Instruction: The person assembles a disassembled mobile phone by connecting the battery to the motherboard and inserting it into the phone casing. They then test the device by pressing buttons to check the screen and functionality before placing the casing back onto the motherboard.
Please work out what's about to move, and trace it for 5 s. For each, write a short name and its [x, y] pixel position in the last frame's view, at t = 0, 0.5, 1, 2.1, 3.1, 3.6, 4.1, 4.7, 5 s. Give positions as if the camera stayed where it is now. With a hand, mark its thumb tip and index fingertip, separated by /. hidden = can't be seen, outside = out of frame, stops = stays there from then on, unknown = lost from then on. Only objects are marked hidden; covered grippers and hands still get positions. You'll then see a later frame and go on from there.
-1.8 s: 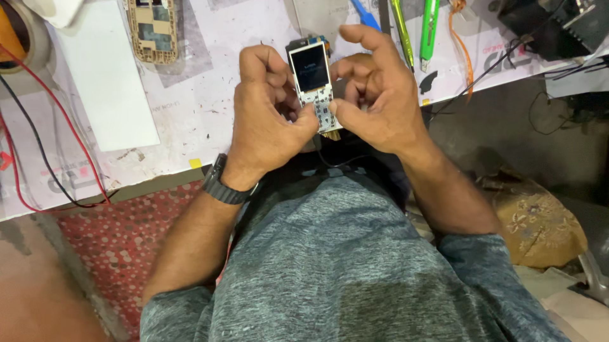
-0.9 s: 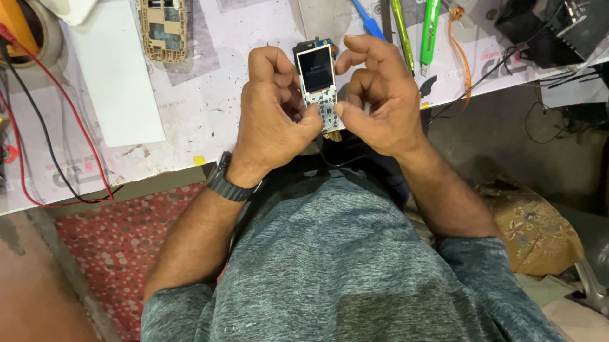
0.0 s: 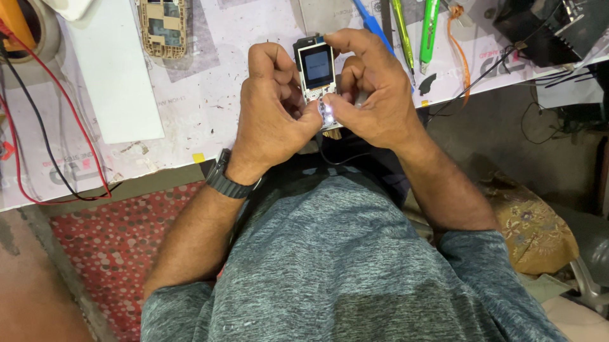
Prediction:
left hand: [322, 99]/[286, 68] [317, 100]/[284, 66] [313, 100]/[284, 66] [312, 97]/[282, 64] [316, 94]/[282, 62] [312, 96]/[282, 62] [305, 96]/[280, 56] [307, 97]/[282, 53] [309, 95]/[285, 45]
right hand: [323, 100]/[333, 42] [326, 103]/[345, 31] [335, 95]/[332, 45] [330, 98]/[320, 79] [330, 98]/[325, 87] stops

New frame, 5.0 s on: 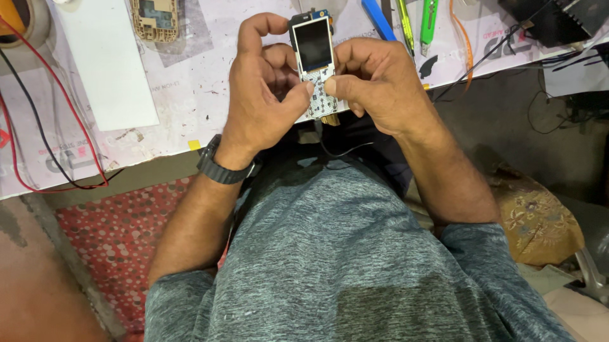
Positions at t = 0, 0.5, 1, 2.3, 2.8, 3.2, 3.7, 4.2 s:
left hand: [308, 83]/[283, 30] [315, 86]/[308, 44] [317, 83]/[308, 48] [313, 82]/[308, 50] [315, 82]/[308, 50] [316, 82]/[307, 46] [316, 78]/[309, 38] [315, 72]/[304, 23]
right hand: [328, 84]/[326, 75] [329, 79]/[328, 70] [328, 80]/[326, 71] [336, 83]/[338, 20] [345, 58]/[325, 41] [345, 46]/[321, 43] [337, 42]/[322, 52] [345, 33]/[333, 48]

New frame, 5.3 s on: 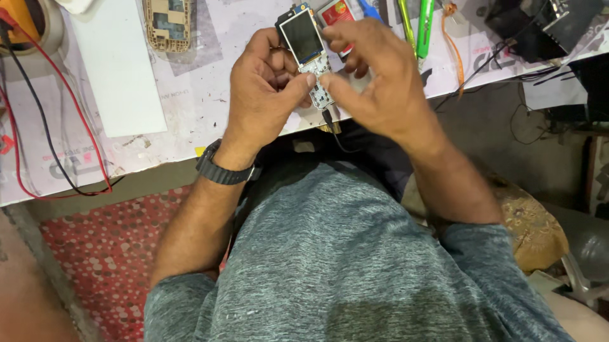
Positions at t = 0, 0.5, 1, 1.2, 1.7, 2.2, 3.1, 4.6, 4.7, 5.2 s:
phone motherboard with screen: [310, 59] [312, 56] [311, 59] [311, 58] [322, 70] [323, 70] [323, 69] [325, 65] stops
left hand: [311, 76]/[298, 39] [312, 72]/[299, 36] [308, 74]/[299, 40] [308, 75]/[299, 39] [317, 86]/[311, 39] [318, 87]/[312, 41] [312, 84]/[297, 32] [314, 77]/[301, 57] stops
right hand: [326, 77]/[334, 36] [312, 101]/[329, 33] [331, 85]/[333, 37] [332, 82]/[331, 34] [332, 66]/[324, 49] [332, 64]/[324, 51] [333, 63]/[327, 52] [335, 57]/[326, 43] [335, 57]/[326, 44] [332, 86]/[316, 45]

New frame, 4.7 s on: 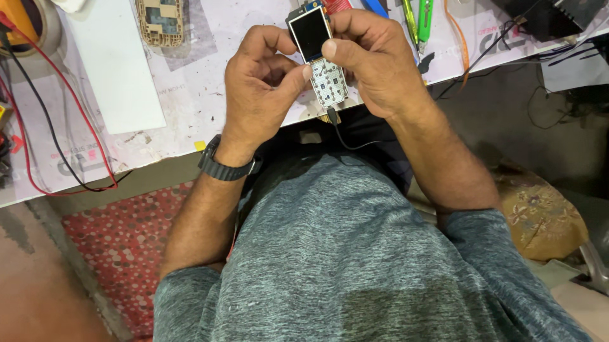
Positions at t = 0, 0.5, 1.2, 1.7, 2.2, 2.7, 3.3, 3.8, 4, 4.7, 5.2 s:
phone motherboard with screen: [319, 55] [315, 54] [316, 51] [313, 55] [313, 56] [275, 30] [264, 27] stops
black charging cable: [344, 146] [344, 146] [344, 146] [344, 146] [344, 146] [344, 146] [319, 75] [322, 75] [323, 76] [320, 80] [456, 86]
left hand: [309, 68]/[295, 49] [305, 65]/[293, 49] [310, 71]/[284, 16] [310, 73]/[288, 22] [311, 72]/[287, 21] [275, 44]/[227, 2] [268, 39]/outside [270, 41]/[219, 1] [267, 40]/outside [266, 42]/outside [265, 42]/outside
right hand: [330, 46]/[321, 32] [328, 76]/[310, 34] [327, 70]/[311, 28] [326, 70]/outside [324, 69]/outside [331, 83]/[346, 54] [302, 71]/[315, 59] [307, 68]/[315, 59] [307, 68]/[314, 62] [307, 72]/[315, 69] [339, 57]/[342, 43]

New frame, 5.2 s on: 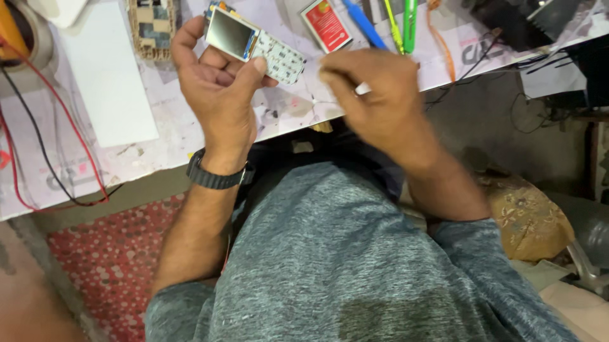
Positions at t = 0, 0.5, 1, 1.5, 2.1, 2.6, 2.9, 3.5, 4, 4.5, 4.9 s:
phone motherboard with screen: [255, 45] [270, 53] [257, 44] [259, 43] [300, 45] [308, 53] [312, 48] [323, 43] [319, 43] [323, 43] [327, 46]
black charging cable: [440, 97] [446, 74] [452, 52] stops
beige phone casing frame: [153, 26] [153, 26] [153, 26] [153, 26] [153, 26] outside outside [214, 51] [222, 50] [232, 55] [233, 55]
left hand: [257, 58]/[206, 18] [271, 66]/[220, 22] [273, 65]/[227, 23] [283, 78]/[221, 22] [259, 78]/[214, 39] [178, 3]/outside outside [214, 41]/[219, 37] [222, 48]/[235, 21] [198, 37]/[247, 22] [188, 36]/[251, 23]

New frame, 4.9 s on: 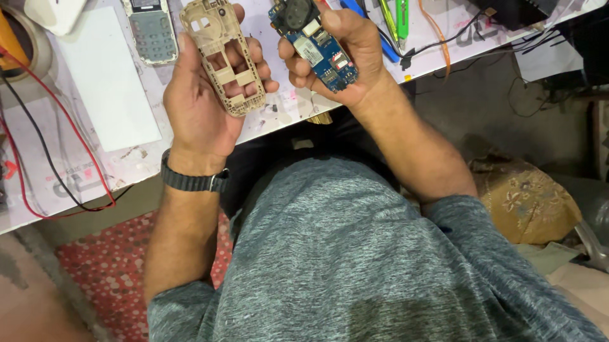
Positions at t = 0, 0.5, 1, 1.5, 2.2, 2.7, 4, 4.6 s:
phone motherboard with screen: [315, 43] [316, 42] [314, 40] [311, 41] [298, 52] [260, 63] [266, 82] [265, 86]
beige phone casing frame: [224, 57] [242, 66] [243, 69] [240, 73] [246, 85] [253, 86] [237, 85] [233, 87]
left hand: [178, 40]/[239, 24] [205, 58]/[258, 46] [209, 62]/[250, 39] [211, 64]/[242, 32] [226, 82]/[244, 40] [248, 92]/[241, 42] [261, 115]/[255, 51] [260, 117]/[256, 52]
right hand: [330, 9]/[288, 17] [331, 7]/[291, 24] [331, 8]/[291, 15] [331, 17]/[294, 25] [310, 30]/[280, 33] [268, 75]/[265, 48] [264, 106]/[262, 72] [266, 114]/[259, 76]

